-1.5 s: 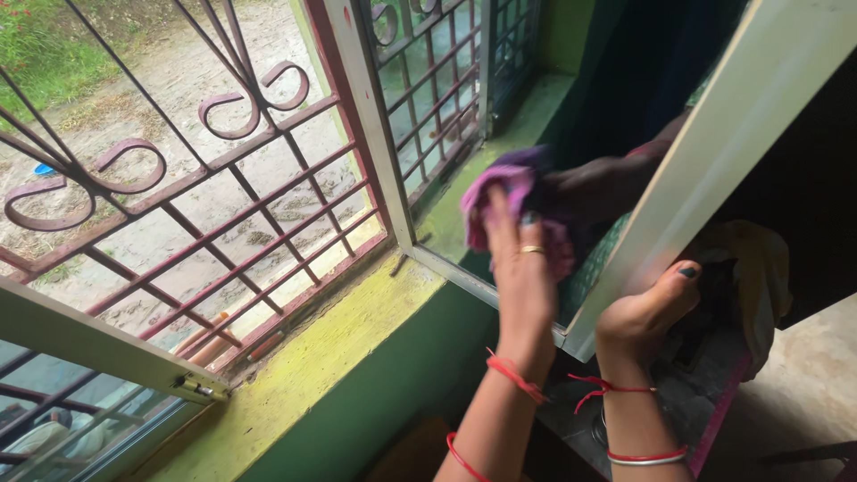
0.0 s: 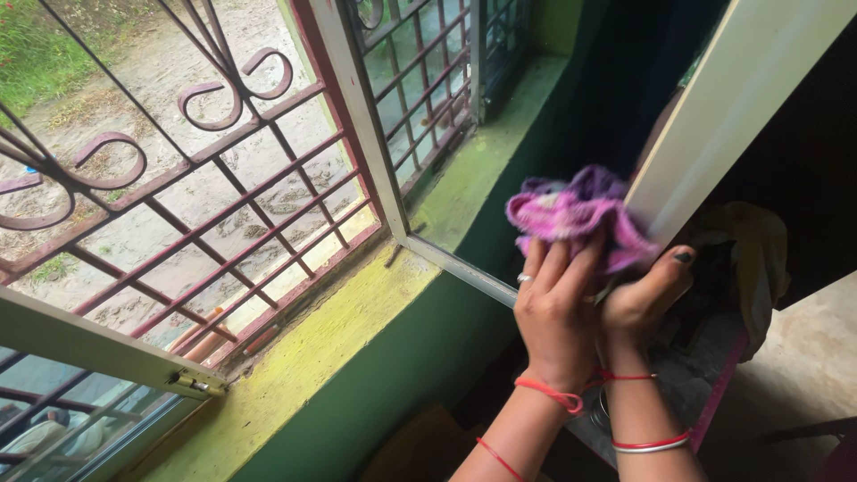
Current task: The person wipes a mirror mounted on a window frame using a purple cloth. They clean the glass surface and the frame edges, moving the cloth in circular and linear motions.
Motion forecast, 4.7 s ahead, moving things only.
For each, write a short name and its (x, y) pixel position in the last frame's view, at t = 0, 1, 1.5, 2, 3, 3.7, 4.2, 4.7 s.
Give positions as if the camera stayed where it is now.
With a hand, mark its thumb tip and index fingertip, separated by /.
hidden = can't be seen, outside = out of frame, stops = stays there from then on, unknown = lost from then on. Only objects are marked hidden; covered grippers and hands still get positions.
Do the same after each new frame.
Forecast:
purple cloth: (573, 225) (583, 191) (496, 250) (536, 190) (523, 155) (601, 135) (582, 255) (611, 155)
left hand: (592, 278)/(603, 228) (585, 248)/(611, 172) (506, 268)/(479, 235) (545, 241)/(536, 172) (552, 216)/(535, 142) (598, 228)/(652, 145) (583, 311)/(620, 278) (621, 222)/(642, 175)
right hand: (687, 253)/(655, 226) (679, 254)/(645, 246) (682, 240)/(643, 233) (681, 253)/(655, 241) (658, 256)/(641, 248) (632, 245)/(624, 235) (682, 251)/(645, 234) (675, 248)/(658, 230)

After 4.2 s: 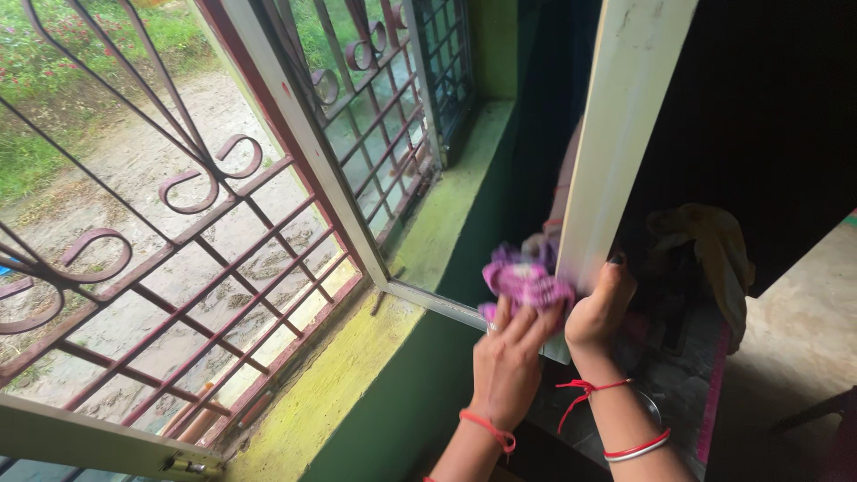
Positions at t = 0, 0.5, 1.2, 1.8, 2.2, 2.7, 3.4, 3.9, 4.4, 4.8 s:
purple cloth: (526, 287) (523, 200) (443, 96) (454, 307) (500, 261) (492, 338) (480, 332) (495, 356) (418, 322) (479, 347)
left hand: (538, 338)/(561, 302) (545, 254)/(549, 214) (458, 155)/(466, 103) (471, 316)/(428, 284) (534, 305)/(487, 237) (500, 328)/(455, 308) (504, 332)/(450, 306) (525, 358)/(479, 336) (439, 321)/(405, 305) (491, 347)/(456, 326)
right hand: (613, 267)/(583, 257) (609, 266)/(594, 252) (611, 269)/(588, 270) (605, 269)/(582, 263) (585, 272)/(561, 258) (602, 283)/(572, 274) (601, 285)/(570, 258) (595, 283)/(565, 251) (590, 275)/(567, 241) (584, 274)/(558, 246)

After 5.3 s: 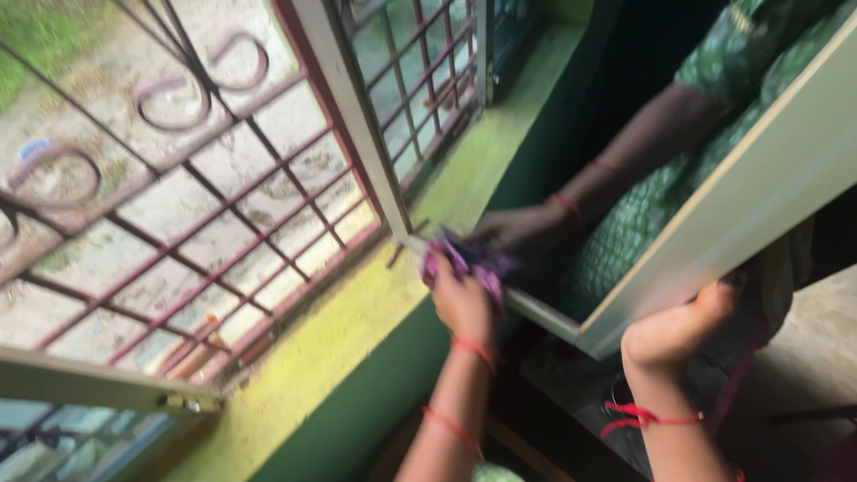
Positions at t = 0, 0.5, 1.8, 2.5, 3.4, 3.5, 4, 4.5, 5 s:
purple cloth: (459, 268) (442, 250) (584, 324) (717, 291) (715, 248) (771, 197) hidden hidden hidden
left hand: (471, 273)/(438, 250) (456, 261)/(440, 241) (593, 324)/(549, 284) (734, 372)/(767, 270) (686, 304)/(770, 251) (719, 274)/(843, 199) unknown
right hand: (733, 284)/(701, 229) (736, 279)/(695, 249) (744, 295)/(707, 250) (695, 298)/(666, 261) (709, 284)/(694, 255) (745, 268)/(727, 235) unknown

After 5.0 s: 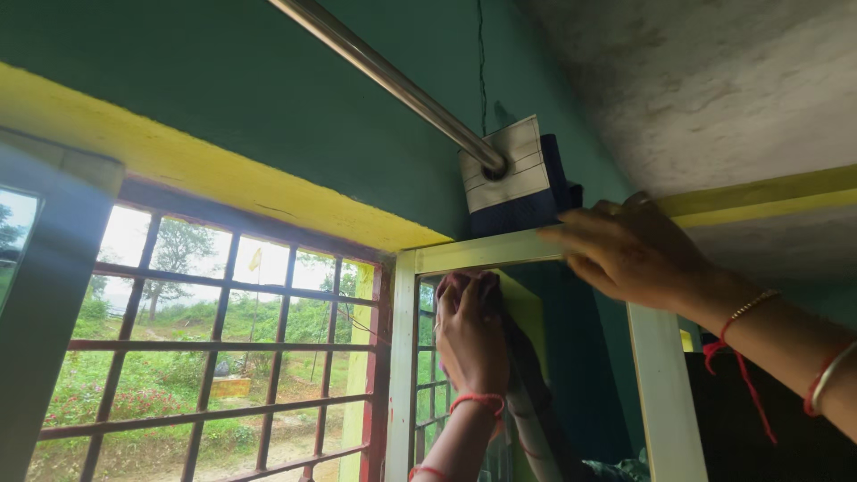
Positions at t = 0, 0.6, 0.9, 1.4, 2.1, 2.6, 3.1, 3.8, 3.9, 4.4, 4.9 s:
purple cloth: (466, 292) (533, 271) (425, 295) (489, 318) (543, 395) (433, 417) outside outside outside outside outside
left hand: (485, 313)/(483, 272) (572, 294)/(567, 246) (457, 290)/(442, 259) (535, 317)/(526, 291) (609, 448)/(609, 412) (467, 412)/(458, 386) outside outside outside outside outside
right hand: (569, 259)/(546, 235) (605, 227)/(597, 213) (579, 244)/(570, 214) (561, 261)/(541, 229) (572, 380)/(600, 301) (599, 443)/(625, 356) (584, 473)/(599, 384) outside outside outside outside

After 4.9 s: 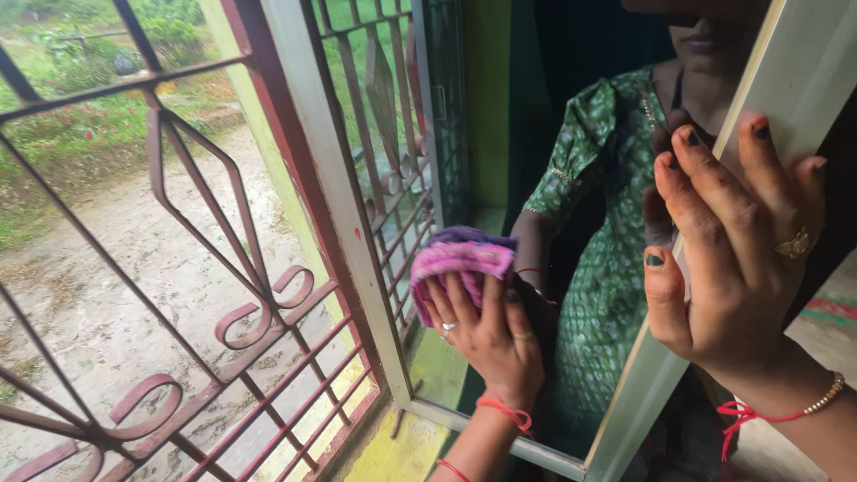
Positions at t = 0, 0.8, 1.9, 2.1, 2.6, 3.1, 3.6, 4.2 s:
purple cloth: (459, 274) (567, 387) (404, 319) (413, 318) (588, 413) (546, 368) (492, 402) (536, 342)
left hand: (512, 297)/(496, 266) (573, 427)/(599, 413) (442, 325)/(411, 308) (455, 323)/(421, 304) (618, 437)/(630, 429) (551, 420)/(575, 390) (494, 388)/(462, 382) (589, 372)/(558, 338)
right hand: (659, 247)/(661, 165) (663, 270)/(710, 170) (644, 279)/(771, 205) (644, 283)/(766, 207) (648, 292)/(758, 219) (641, 302)/(740, 228) (637, 312)/(721, 243) (639, 324)/(718, 256)

